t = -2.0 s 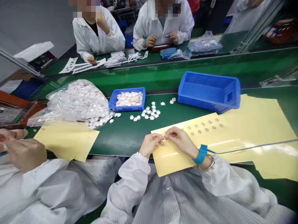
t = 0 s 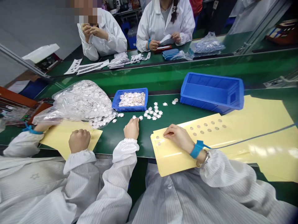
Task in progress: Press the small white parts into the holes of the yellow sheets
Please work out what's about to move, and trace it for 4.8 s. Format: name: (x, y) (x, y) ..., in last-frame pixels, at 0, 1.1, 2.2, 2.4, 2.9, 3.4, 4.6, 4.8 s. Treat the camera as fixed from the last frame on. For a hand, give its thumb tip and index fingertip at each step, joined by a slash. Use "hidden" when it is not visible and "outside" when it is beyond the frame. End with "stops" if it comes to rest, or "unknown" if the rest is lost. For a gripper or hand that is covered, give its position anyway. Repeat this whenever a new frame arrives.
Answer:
small white plastic part: (137, 119) (162, 136) hidden hidden hidden hidden hidden hidden
small white plastic part: (141, 118) (141, 118) (141, 118) (141, 118) (141, 118) (143, 119) (163, 133) (163, 132)
left hand: (139, 120)/(140, 120) (164, 135)/(162, 144) (115, 138)/(117, 143) (131, 123)/(136, 122) (144, 118)/(142, 114) (144, 119)/(139, 120) (165, 133)/(165, 140) (166, 134)/(164, 140)
right hand: (166, 135)/(164, 137) (163, 135)/(164, 136) (156, 141)/(157, 140) (156, 141)/(157, 142) (157, 140)/(158, 142) (157, 135)/(158, 137) (166, 132)/(167, 134) (166, 132)/(167, 134)

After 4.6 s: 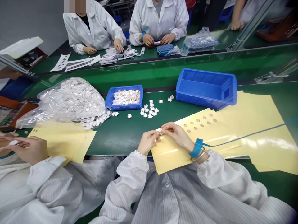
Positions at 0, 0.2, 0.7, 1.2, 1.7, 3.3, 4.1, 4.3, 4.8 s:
small white plastic part: (129, 116) (129, 116) (129, 116) (129, 116) (129, 116) (143, 120) (159, 133) (159, 134) (157, 138)
left hand: (162, 131)/(161, 138) (162, 132)/(161, 138) (162, 130)/(161, 136) (142, 123)/(139, 132) (155, 142)/(153, 141) (146, 125)/(144, 128) (161, 132)/(157, 140) (161, 132)/(157, 140) (160, 125)/(162, 136)
right hand: (162, 130)/(163, 132) (162, 130)/(163, 132) (160, 132)/(163, 129) (160, 137)/(158, 138) (159, 143)/(158, 143) (154, 133)/(155, 134) (161, 131)/(162, 133) (161, 131)/(162, 133) (160, 132)/(158, 134)

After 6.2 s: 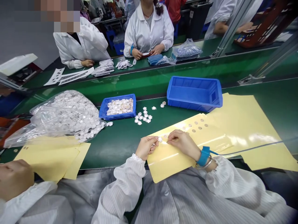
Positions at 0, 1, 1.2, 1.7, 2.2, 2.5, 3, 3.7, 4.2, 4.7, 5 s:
small white plastic part: (160, 139) (160, 140) (162, 139) (139, 127) hidden hidden hidden hidden hidden hidden hidden
small white plastic part: (149, 121) (149, 121) (149, 121) (149, 121) (148, 120) (146, 120) (162, 136) (161, 136) (162, 135) hidden hidden
left hand: (160, 137)/(159, 142) (162, 137)/(158, 144) (164, 138)/(161, 143) (141, 120)/(144, 124) (149, 122)/(150, 122) (148, 121)/(149, 123) (162, 134)/(159, 141) (161, 134)/(161, 140) (163, 134)/(162, 139) (124, 103)/(125, 104) (120, 103)/(121, 104)
right hand: (169, 140)/(169, 142) (162, 138)/(163, 139) (161, 139)/(163, 138) (168, 132)/(168, 133) (166, 135)/(167, 137) (165, 134)/(166, 137) (165, 133)/(166, 134) (164, 134)/(164, 135) (162, 136)/(163, 131) (175, 124)/(174, 123) (174, 138)/(174, 139)

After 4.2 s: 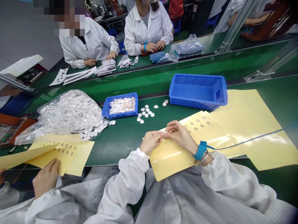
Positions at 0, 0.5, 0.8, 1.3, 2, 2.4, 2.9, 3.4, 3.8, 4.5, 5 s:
small white plastic part: (142, 121) (142, 121) (142, 121) (142, 120) (168, 137) (168, 137) (166, 136) hidden hidden hidden hidden
small white plastic part: (139, 119) (139, 119) (139, 119) (139, 119) (139, 119) (139, 119) (139, 119) (139, 120) (138, 120) (167, 136) (166, 137)
left hand: (165, 133)/(164, 138) (126, 101)/(128, 102) (122, 102)/(123, 102) (143, 122)/(144, 123) (168, 135)/(170, 139) (169, 135)/(170, 139) (169, 133)/(169, 138) (141, 120)/(139, 118) (138, 120)/(138, 120) (166, 132)/(166, 142) (166, 132)/(166, 143)
right hand: (164, 134)/(165, 130) (178, 122)/(176, 122) (177, 136)/(176, 137) (176, 136)/(176, 138) (170, 134)/(170, 136) (169, 135)/(170, 136) (167, 135)/(167, 136) (174, 131)/(172, 132) (173, 132)/(173, 134) (169, 133)/(170, 134) (167, 135)/(167, 136)

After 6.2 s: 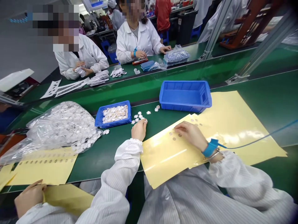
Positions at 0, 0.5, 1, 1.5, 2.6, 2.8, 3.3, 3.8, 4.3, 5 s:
small white plastic part: (145, 120) (144, 120) (164, 138) (164, 138) hidden hidden hidden hidden hidden hidden
small white plastic part: hidden hidden (140, 122) (140, 122) (140, 122) (140, 123) (139, 123) (153, 129) (165, 139) (165, 140)
left hand: (147, 122)/(148, 121) (144, 121)/(144, 122) (164, 134)/(164, 141) (163, 135)/(164, 141) (141, 122)/(143, 121) (141, 125)/(141, 122) (140, 124)/(138, 123) (153, 129)/(151, 132) (165, 138)/(164, 142) (165, 138)/(165, 142)
right hand: (176, 129)/(174, 130) (172, 133)/(172, 135) (170, 133)/(170, 134) (165, 136)/(166, 138) (174, 134)/(172, 136) (173, 139)/(173, 140) (173, 140)/(174, 141) (173, 137)/(174, 139) (167, 137)/(167, 139) (166, 137)/(167, 139)

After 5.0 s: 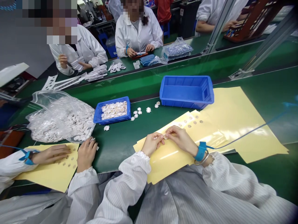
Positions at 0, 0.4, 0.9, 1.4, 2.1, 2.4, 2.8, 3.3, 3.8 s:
small white plastic part: (133, 118) (133, 118) (133, 118) (132, 121) (137, 122) (156, 131) (166, 139) (166, 139) (165, 136)
left hand: (165, 135)/(165, 139) (165, 133)/(165, 139) (155, 124)/(158, 131) (133, 123)/(133, 120) (137, 122)/(140, 123) (157, 130)/(157, 133) (166, 135)/(167, 140) stops
right hand: (166, 134)/(167, 136) (164, 136)/(166, 133) (162, 131)/(159, 132) (174, 131)/(172, 134) (180, 133)/(181, 136) (179, 133)/(181, 136) (177, 130)/(176, 130) (165, 134)/(165, 130) (167, 133)/(168, 135)

